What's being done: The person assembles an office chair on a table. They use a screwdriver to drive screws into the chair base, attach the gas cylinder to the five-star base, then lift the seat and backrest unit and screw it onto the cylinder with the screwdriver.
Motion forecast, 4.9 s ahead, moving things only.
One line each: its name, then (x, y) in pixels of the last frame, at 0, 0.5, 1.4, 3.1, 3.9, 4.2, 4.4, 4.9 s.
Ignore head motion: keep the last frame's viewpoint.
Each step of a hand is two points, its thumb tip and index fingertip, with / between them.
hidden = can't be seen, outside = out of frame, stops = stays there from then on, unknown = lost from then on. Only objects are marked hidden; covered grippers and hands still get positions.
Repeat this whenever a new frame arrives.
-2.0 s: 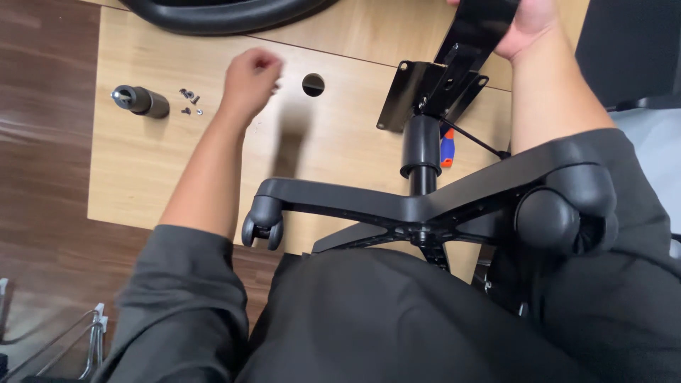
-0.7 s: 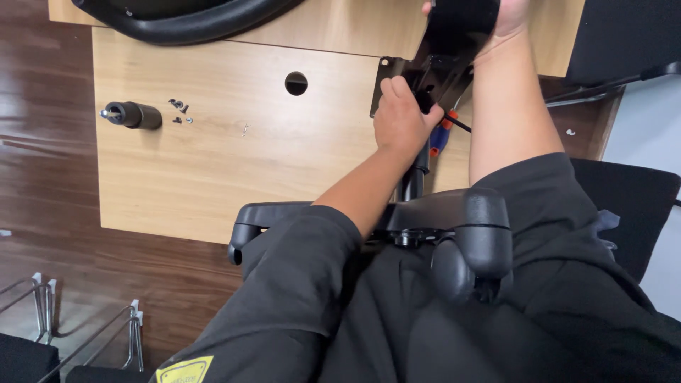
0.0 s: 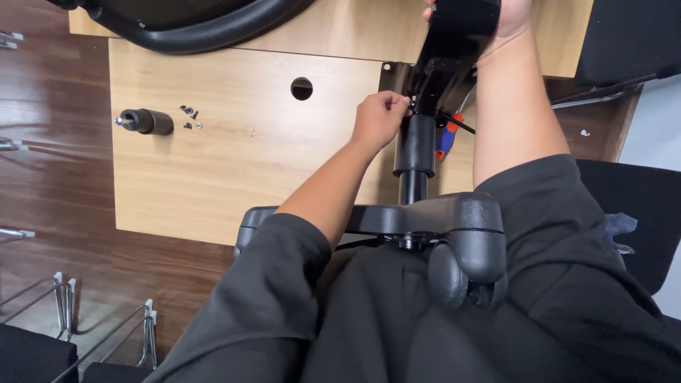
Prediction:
black mesh backrest with metal bracket: (458, 32) (457, 28) (453, 28) (459, 28) (359, 74) stops
silver metal pin: (411, 104) (396, 104) (372, 103) (375, 101) (249, 41) (237, 68) (275, 99) (290, 95)
left hand: (408, 100)/(407, 105) (408, 94)/(401, 100) (358, 83)/(353, 94) (367, 90)/(362, 103) (235, 51)/(251, 69) (236, 81)/(241, 92) (274, 104)/(273, 110) (291, 107)/(302, 109)

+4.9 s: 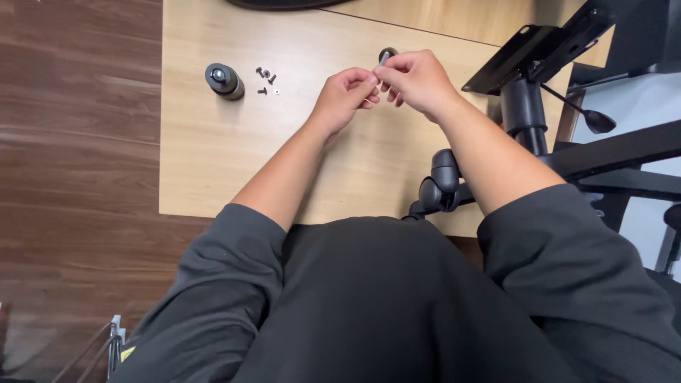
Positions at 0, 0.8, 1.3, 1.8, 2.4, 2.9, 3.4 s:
silver metal pin: (381, 64) (379, 72) (379, 80) (387, 75) (394, 68) (389, 70) (385, 75)
small wire retaining clip: hidden hidden hidden (369, 80) (380, 68) stops
left hand: (373, 77)/(378, 82) (326, 112)/(320, 100) (324, 109)/(318, 104) (362, 90)/(357, 86) (368, 76)/(368, 70) (371, 77)/(371, 73) (374, 78)/(373, 64)
right hand: (378, 72)/(374, 79) (378, 82)/(381, 86) (378, 89)/(381, 94) (387, 87)/(387, 90) (397, 76)/(400, 79) (390, 78)/(394, 84) (388, 82)/(392, 88)

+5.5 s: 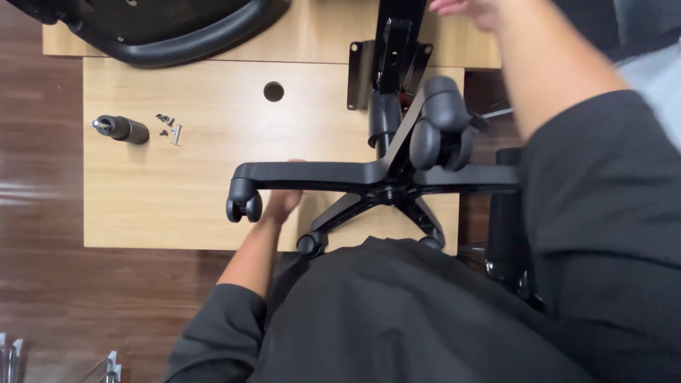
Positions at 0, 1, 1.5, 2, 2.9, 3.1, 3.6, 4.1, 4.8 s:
five-star chair base with cylinder and seat plate: (387, 165) (384, 155) (366, 129) (368, 105) (379, 59) (382, 62) (397, 60) (412, 33) outside
black mesh backrest with metal bracket: (400, 27) outside outside (615, 29) (609, 12) (609, 23) (617, 35) outside outside
left hand: (306, 175)/(310, 170) (394, 156)/(395, 147) (363, 115)/(364, 111) (373, 77)/(365, 56) (382, 29)/outside (387, 31)/outside (412, 28)/outside (425, 10)/outside (376, 55)/outside

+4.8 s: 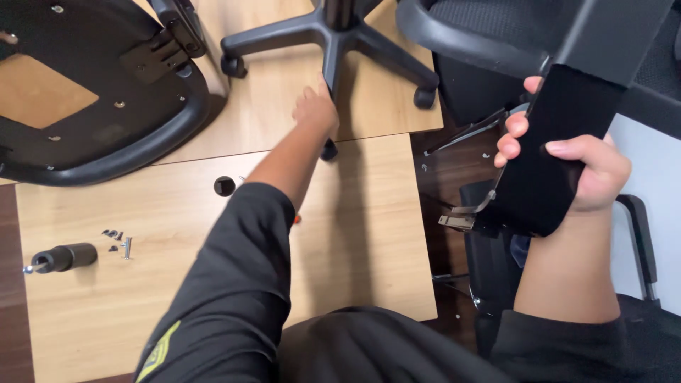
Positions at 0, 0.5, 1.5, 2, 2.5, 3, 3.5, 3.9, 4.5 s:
five-star chair base with cylinder and seat plate: (337, 27) (321, 31) hidden hidden hidden hidden hidden hidden hidden
black mesh backrest with metal bracket: (591, 48) (571, 74) (378, 217) (351, 235) (320, 225) (301, 234) stops
orange and blue screwdriver: (296, 219) (296, 219) (291, 318) (268, 369) outside (307, 372) (355, 309) (388, 249) (372, 275)
black plastic bracket cover: (609, 34) (583, 71) (386, 226) (357, 243) (325, 232) (327, 242) (328, 251) (319, 232) (319, 228)
left hand: (330, 121)/(317, 74) (310, 152)/(305, 128) (276, 297)/(292, 273) (270, 318)/(271, 300) (268, 310)/(249, 289) (325, 266)/(308, 245) (322, 290)/(343, 240) (333, 276)/(351, 247) (349, 261)/(349, 251)
right hand: (560, 147)/(533, 83) (549, 195)/(508, 136) (411, 298)/(373, 268) (381, 312)/(347, 284) (342, 291)/(332, 284) (314, 263)/(312, 240) (364, 224)/(364, 215) (399, 191)/(393, 198) (360, 224)/(361, 227)

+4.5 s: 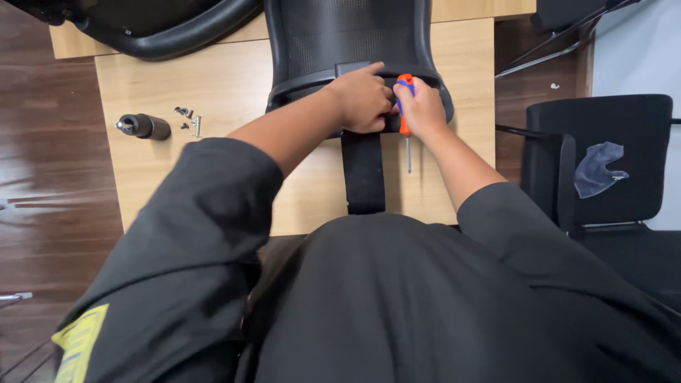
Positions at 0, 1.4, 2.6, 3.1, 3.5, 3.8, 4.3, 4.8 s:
orange and blue screwdriver: (404, 112) (406, 114) (417, 92) (364, 34) (344, 51) (329, 45) (337, 48) (337, 36)
black plastic bracket cover: (353, 77) (298, 97) (219, 121) (196, 119) stops
left hand: (381, 122)/(382, 114) (303, 107)/(289, 81) (240, 103)/(221, 84) (351, 108)/(326, 62) (357, 111)/(329, 60) (357, 109)/(329, 58) (351, 77)/(347, 61) (347, 71)/(345, 63)
right hand: (398, 84)/(399, 92) (397, 89)/(397, 94) (428, 62)/(431, 64) (369, 11)/(383, 15) (329, 27)/(348, 11) (333, 42)/(322, 29) (329, 31)/(331, 13) (329, 27)/(331, 7)

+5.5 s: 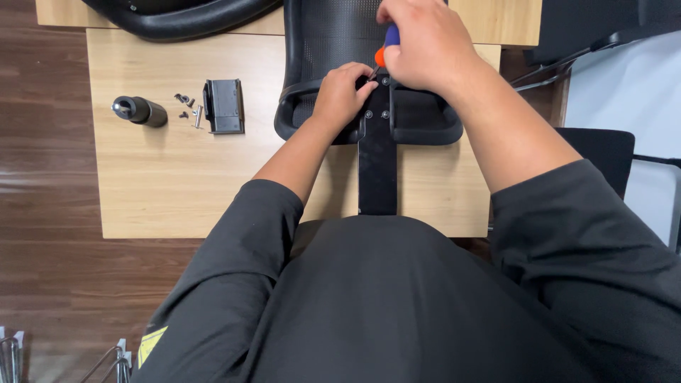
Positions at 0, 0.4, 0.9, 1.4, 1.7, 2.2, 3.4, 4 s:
orange and blue screwdriver: (386, 49) (388, 62) (384, 43) (388, 41) (389, 38) (388, 36) (379, 65) (381, 52)

